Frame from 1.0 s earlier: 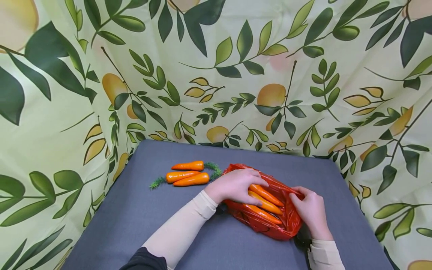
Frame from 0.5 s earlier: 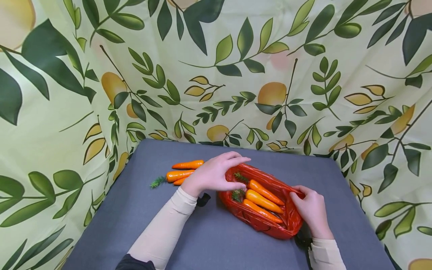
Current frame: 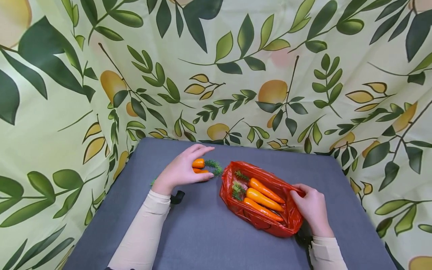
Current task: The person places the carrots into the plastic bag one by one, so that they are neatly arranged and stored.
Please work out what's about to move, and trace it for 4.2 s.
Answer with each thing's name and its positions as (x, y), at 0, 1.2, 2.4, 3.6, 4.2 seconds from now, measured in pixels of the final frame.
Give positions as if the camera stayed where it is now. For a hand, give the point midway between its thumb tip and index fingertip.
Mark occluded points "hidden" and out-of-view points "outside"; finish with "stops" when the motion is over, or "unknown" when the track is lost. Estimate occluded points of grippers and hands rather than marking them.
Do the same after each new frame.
orange carrot with green top: (200, 172) (200, 172) (198, 181) (194, 171) (202, 168)
left hand: (216, 163) (198, 177) (198, 184) (194, 175) (202, 171)

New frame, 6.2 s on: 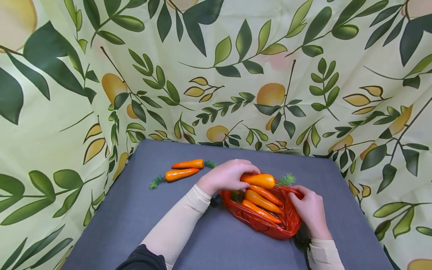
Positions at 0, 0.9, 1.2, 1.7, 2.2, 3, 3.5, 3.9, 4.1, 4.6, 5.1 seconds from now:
orange carrot with green top: (257, 180) (266, 193) (265, 192) (264, 190) (264, 189) (263, 192) (258, 190) stops
left hand: (257, 182) (266, 193) (264, 192) (263, 190) (261, 190) (262, 191) (269, 187) (266, 182) (260, 177) (236, 166) (213, 160)

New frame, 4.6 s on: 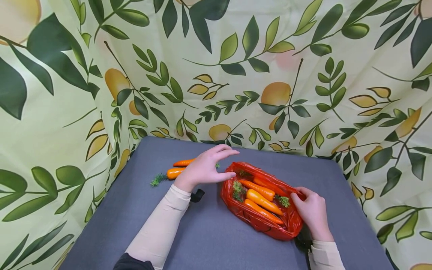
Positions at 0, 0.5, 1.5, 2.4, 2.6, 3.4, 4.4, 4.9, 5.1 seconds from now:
orange carrot with green top: (177, 173) (177, 173) (177, 173) (185, 172) (184, 172) (184, 172) (194, 159) (215, 163) (225, 165)
left hand: (239, 165) (216, 160) (190, 168) (185, 174) (184, 174) (184, 174) (195, 162) (216, 164) (225, 166)

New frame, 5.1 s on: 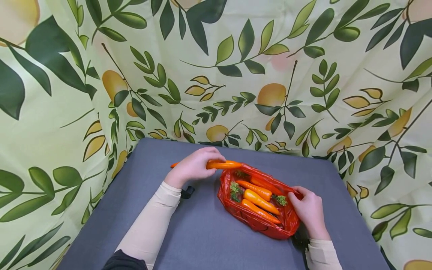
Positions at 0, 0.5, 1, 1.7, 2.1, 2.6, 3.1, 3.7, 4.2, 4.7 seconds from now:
orange carrot with green top: (222, 165) (246, 173) (263, 185) (271, 196) (273, 199) (275, 201) (272, 202) (268, 198) stops
left hand: (222, 167) (246, 175) (262, 186) (271, 196) (273, 199) (272, 199) (274, 203) (276, 201) (268, 188) (231, 165)

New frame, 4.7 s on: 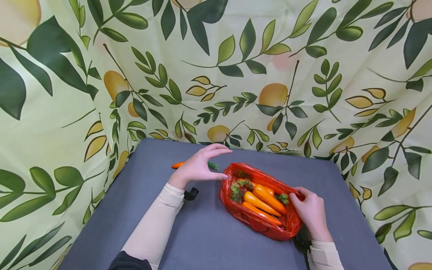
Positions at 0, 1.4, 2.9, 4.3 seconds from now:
orange carrot with green top: (180, 165) (180, 165) (190, 165) (214, 159)
left hand: (232, 166) (196, 166) (193, 166) (220, 162)

